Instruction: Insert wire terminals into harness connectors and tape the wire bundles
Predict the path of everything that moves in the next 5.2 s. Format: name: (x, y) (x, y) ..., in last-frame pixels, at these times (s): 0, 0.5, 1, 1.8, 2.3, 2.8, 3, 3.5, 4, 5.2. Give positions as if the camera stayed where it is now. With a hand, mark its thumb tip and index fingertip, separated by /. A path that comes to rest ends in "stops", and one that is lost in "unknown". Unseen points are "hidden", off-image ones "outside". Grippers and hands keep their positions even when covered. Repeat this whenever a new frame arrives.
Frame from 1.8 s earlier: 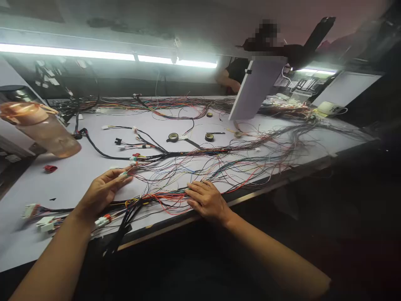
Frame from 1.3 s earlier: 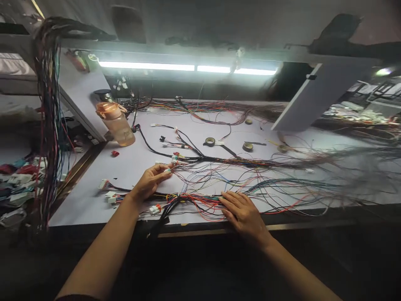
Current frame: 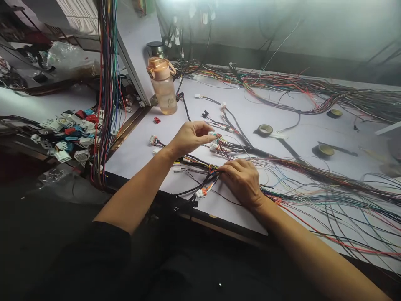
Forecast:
left hand: (218, 138)/(216, 133) (217, 141)/(215, 137) (201, 159)/(202, 154) (205, 173)/(207, 171) (211, 172)/(212, 170) (217, 175)/(214, 175) (217, 178)/(215, 176) (216, 168)/(211, 174) (211, 173)/(207, 173) (214, 177)/(210, 177)
right hand: (221, 170)/(219, 168) (220, 172)/(220, 169) (218, 170)/(218, 169) (221, 170)/(219, 169) (221, 172)/(218, 171) (220, 176)/(216, 173) (219, 179)/(215, 176) (227, 183)/(216, 172) (218, 176)/(211, 179) (219, 179)/(214, 183)

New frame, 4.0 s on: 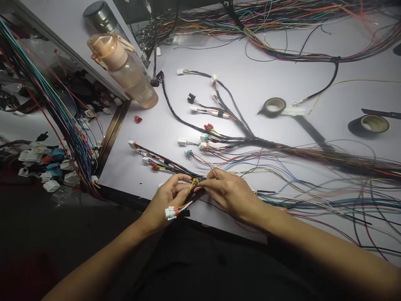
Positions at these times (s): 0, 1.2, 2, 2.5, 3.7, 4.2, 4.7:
loose multicolored wire harness: (199, 183) (200, 189) (199, 192) (199, 193) (200, 195) (195, 197) (198, 202)
left hand: (195, 188)/(194, 183) (198, 194)/(196, 190) (193, 198)/(198, 195) (194, 196)/(198, 194) (194, 206)/(198, 197) (188, 196)/(189, 192) (181, 171)/(183, 168)
right hand: (206, 188)/(199, 189) (207, 191)/(202, 195) (204, 193)/(204, 199) (203, 193)/(203, 199) (206, 193)/(200, 191) (203, 200)/(194, 193) (191, 190)/(194, 190)

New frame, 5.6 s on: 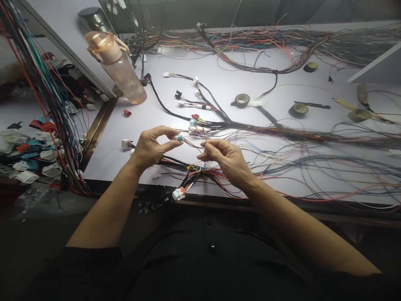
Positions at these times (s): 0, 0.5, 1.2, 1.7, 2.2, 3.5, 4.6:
loose multicolored wire harness: (199, 171) (193, 169) (190, 165) (190, 165) (192, 161) (195, 152) hidden
left hand: (182, 144)/(180, 134) (179, 154)/(176, 143) (179, 155)/(176, 145) (178, 154)/(175, 145) (178, 154)/(179, 144) (191, 126)/(195, 119) (188, 132)/(192, 116)
right hand: (206, 145)/(201, 146) (193, 155)/(191, 158) (193, 156)/(192, 162) (193, 158)/(191, 162) (197, 159)/(191, 157) (197, 153)/(193, 156) unknown

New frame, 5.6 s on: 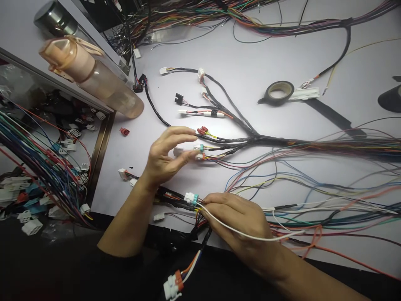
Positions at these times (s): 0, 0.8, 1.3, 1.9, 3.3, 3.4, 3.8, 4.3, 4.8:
loose multicolored wire harness: (203, 209) (194, 244) (197, 240) (199, 252) (205, 225) stops
left hand: (196, 156)/(198, 143) (165, 211)/(176, 205) (165, 226)/(178, 216) (165, 217)/(176, 209) (166, 200)/(173, 190) (167, 200)/(174, 190) (168, 200)/(174, 192) (173, 203)/(177, 194) (175, 202)/(181, 196)
right hand: (209, 213)/(200, 214) (199, 249)/(193, 248) (194, 221)/(194, 222) (222, 278)/(206, 267) (190, 207)/(203, 216) (192, 207)/(204, 218) (190, 213)/(201, 221) (197, 210)/(196, 218) (200, 209)/(201, 216)

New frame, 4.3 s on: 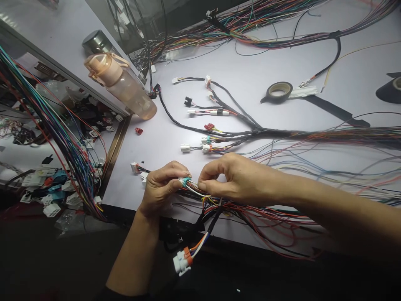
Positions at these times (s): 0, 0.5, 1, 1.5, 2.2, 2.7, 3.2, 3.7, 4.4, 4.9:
loose multicolored wire harness: (213, 201) (213, 202) (214, 201) (214, 201) (214, 202) (214, 204) (216, 202) (215, 200) (218, 190) (218, 191)
left hand: (182, 183)/(186, 176) (184, 184)/(189, 177) (188, 185)/(192, 177) (191, 187)/(193, 179) (187, 182)/(188, 173) (189, 182)/(189, 175) (180, 176)/(184, 170) (181, 157)/(189, 155) (199, 153)/(206, 152) (203, 162)/(211, 156)
right hand: (204, 188)/(203, 196) (207, 188)/(208, 197) (207, 185)/(207, 194) (202, 184)/(200, 190) (196, 176)/(199, 179) (197, 174)/(198, 179) (206, 180)/(209, 184) (224, 146)/(220, 138) (223, 142)/(219, 138) (227, 143)/(220, 144)

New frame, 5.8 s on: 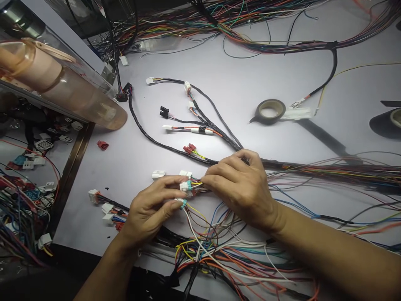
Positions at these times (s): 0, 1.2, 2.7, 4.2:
loose multicolored wire harness: (195, 253) (198, 256) (202, 265) (199, 263)
black taped wire harness: (248, 162) (253, 171) (252, 174) (254, 169)
left hand: (178, 202)/(188, 197) (177, 190)/(186, 185) (175, 189)/(184, 187) (174, 186)/(182, 187)
right hand: (208, 179)/(203, 181) (200, 179)/(203, 179) (200, 182)/(202, 184) (202, 182)/(199, 184)

